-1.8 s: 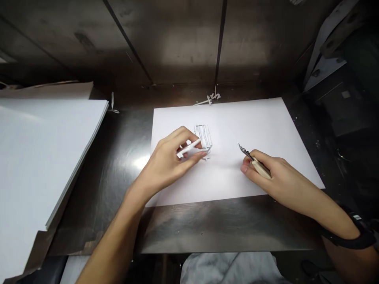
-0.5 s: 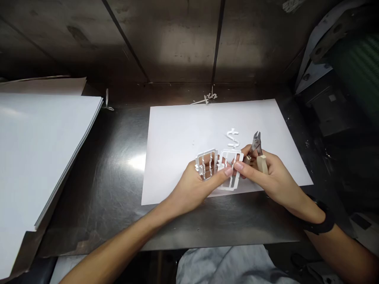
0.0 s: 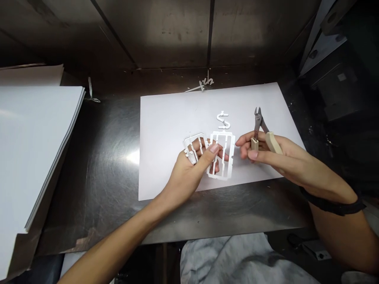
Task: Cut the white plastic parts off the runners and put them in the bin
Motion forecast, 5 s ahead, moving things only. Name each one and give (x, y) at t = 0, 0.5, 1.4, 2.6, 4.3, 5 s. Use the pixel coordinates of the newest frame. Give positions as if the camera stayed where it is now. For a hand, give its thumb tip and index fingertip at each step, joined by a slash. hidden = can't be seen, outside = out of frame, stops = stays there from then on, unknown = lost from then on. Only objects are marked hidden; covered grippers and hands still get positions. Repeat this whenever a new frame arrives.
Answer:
cutting pliers with cream handles: (262, 133) (258, 155) (254, 166) (246, 158) hidden hidden
white plastic frame part: (196, 148) (179, 150) (196, 154) (193, 146) hidden hidden
white plastic frame part: (221, 155) (210, 150) (221, 163) (210, 159) hidden hidden
white S-shaped plastic runner: (223, 120) (231, 124) (241, 143) (212, 133) hidden hidden
left hand: (224, 145)/(223, 153) (217, 147)/(208, 154) (224, 160)/(218, 171) (219, 153)/(211, 162) unknown
right hand: (245, 150)/(238, 147) (240, 165)/(242, 160) (241, 184)/(252, 187) (233, 169)/(259, 175) unknown

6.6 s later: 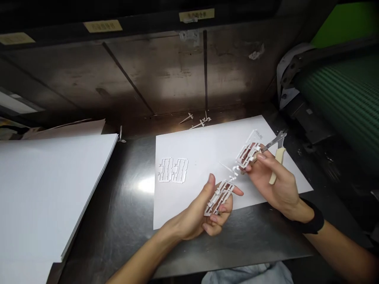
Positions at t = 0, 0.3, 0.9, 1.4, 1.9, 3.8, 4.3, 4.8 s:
cutting pliers with cream handles: (278, 151) (258, 154) (249, 155) (245, 157) (245, 187) hidden hidden (243, 198)
white plastic frame part: (219, 198) (208, 186) (213, 193) (211, 193) (205, 189) (211, 196) (210, 197) (207, 197)
white plastic frame part: (249, 149) (210, 125) (208, 131) (213, 131) (226, 140) (234, 165) (234, 167) (232, 168)
white S-shaped plastic runner: (234, 171) (208, 154) (211, 162) (212, 165) (215, 167) (224, 181) (223, 182) (221, 182)
left hand: (217, 174)/(242, 198) (199, 165)/(230, 176) (205, 174)/(235, 183) (203, 173)/(235, 188) (226, 192)/(225, 201) (226, 205)/(227, 216) (224, 206)/(224, 216) (222, 204)/(222, 212)
right hand: (255, 153)/(254, 153) (250, 150)/(251, 153) (240, 161)/(232, 167) (238, 163)/(227, 167) (239, 205)/(238, 198) unknown

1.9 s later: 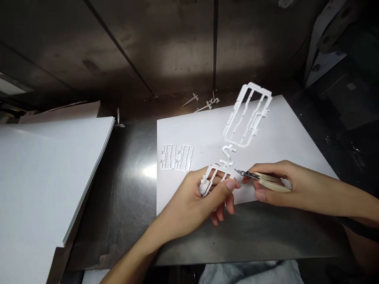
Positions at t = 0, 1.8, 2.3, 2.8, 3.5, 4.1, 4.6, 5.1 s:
cutting pliers with cream handles: (261, 178) hidden hidden (256, 191) (264, 164) (264, 152) (265, 146) (255, 154)
white plastic frame part: (214, 181) (222, 188) (220, 189) (217, 189) (198, 159) (207, 158) (210, 181) (211, 187)
white plastic frame part: (248, 115) (263, 146) (261, 149) (259, 150) (228, 151) (234, 152) (246, 183) (247, 202)
white S-shaped plastic runner: (228, 155) (239, 170) (237, 172) (235, 171) (212, 150) (217, 162) (222, 165) (226, 167)
left hand: (240, 185)/(237, 195) (238, 199)/(238, 212) (235, 200)/(235, 211) (232, 197)/(232, 206) (220, 163)/(211, 168) (219, 157)/(214, 157) (217, 174)/(220, 176) (221, 175)/(224, 178)

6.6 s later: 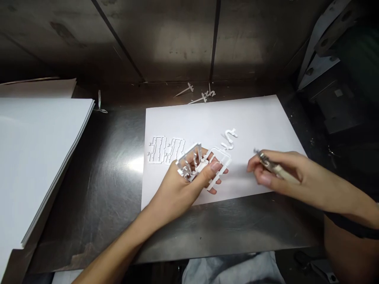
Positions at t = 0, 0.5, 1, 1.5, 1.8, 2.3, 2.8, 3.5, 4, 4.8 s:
cutting pliers with cream handles: (272, 166) (254, 176) (254, 181) (248, 180) (247, 178) (268, 165) (277, 163) (288, 169) (291, 162) (280, 160)
white plastic frame part: (191, 163) (199, 170) (201, 170) (197, 162) (193, 161) (199, 180) (212, 175) (212, 185) (216, 199) (220, 198)
white plastic frame part: (214, 169) (221, 172) (221, 179) (215, 172) (212, 173) (229, 174) (235, 180) (240, 178) (243, 183) (237, 179)
white S-shaped plastic runner: (229, 140) (239, 154) (241, 160) (236, 158) (222, 151) (221, 147) stops
left hand: (226, 164)/(220, 166) (226, 171)/(219, 181) (230, 178)/(224, 184) (226, 170)/(221, 176) (223, 170)/(219, 175) (229, 181)/(230, 178) (230, 175)/(245, 176) (231, 188)/(250, 178) (228, 196)/(250, 181) (225, 189)/(243, 178)
right hand: (254, 178)/(250, 172) (240, 192)/(251, 192) (242, 196)/(261, 205) (232, 192)/(259, 204) (231, 188)/(262, 199) (241, 183)/(238, 180) (245, 172)/(250, 174) (245, 182)/(251, 178) (254, 185)/(253, 180) (249, 184)/(251, 183)

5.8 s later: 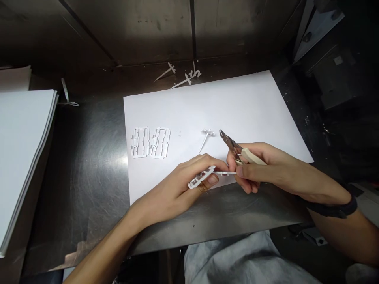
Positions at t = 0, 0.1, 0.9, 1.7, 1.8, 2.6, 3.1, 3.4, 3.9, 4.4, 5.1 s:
cutting pliers with cream handles: (239, 151) (236, 151) (258, 126) (267, 145) (265, 146) (218, 124) (289, 147) (253, 151) (223, 166) (231, 143) (172, 155)
white plastic frame part: (201, 177) (202, 177) (148, 155) (143, 156) (143, 157) hidden hidden (141, 243) (179, 228) (161, 215) (130, 199)
white plastic frame part: (225, 173) (224, 173) (156, 155) (172, 153) (172, 153) (166, 193) (213, 180) (221, 206) (224, 232) (217, 209) (150, 200)
left hand: (221, 181)/(235, 173) (220, 181)/(236, 173) (146, 125)/(186, 129) (177, 141)/(187, 138) (178, 141)/(189, 140) (181, 184)/(192, 184) (215, 193)/(224, 183) (232, 222)/(232, 213) (241, 252)/(234, 251) (232, 219)/(223, 213) (137, 179)/(139, 185)
right hand: (234, 178)/(234, 176) (231, 176)/(233, 176) (246, 131)/(243, 158) (258, 154)/(277, 195) (262, 155)/(284, 197) (219, 126)/(210, 122) (249, 166)/(233, 162) (215, 176)/(218, 178) (206, 198)/(218, 200) (212, 161)/(214, 169) (164, 166)/(172, 162)

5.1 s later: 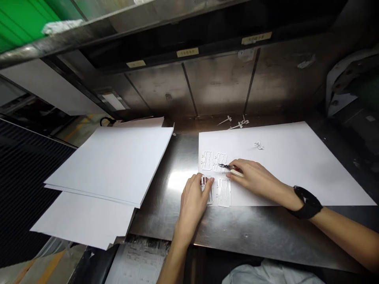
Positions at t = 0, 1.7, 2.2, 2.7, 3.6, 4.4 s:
cutting pliers with cream handles: (232, 168) hidden hidden (292, 151) (305, 158) (331, 150)
white plastic frame part: (207, 190) hidden hidden (218, 170) stops
white plastic frame part: (222, 192) hidden hidden hidden (224, 175) (224, 175)
pair of white plastic frames on a runner: hidden hidden hidden hidden (253, 147) (265, 155)

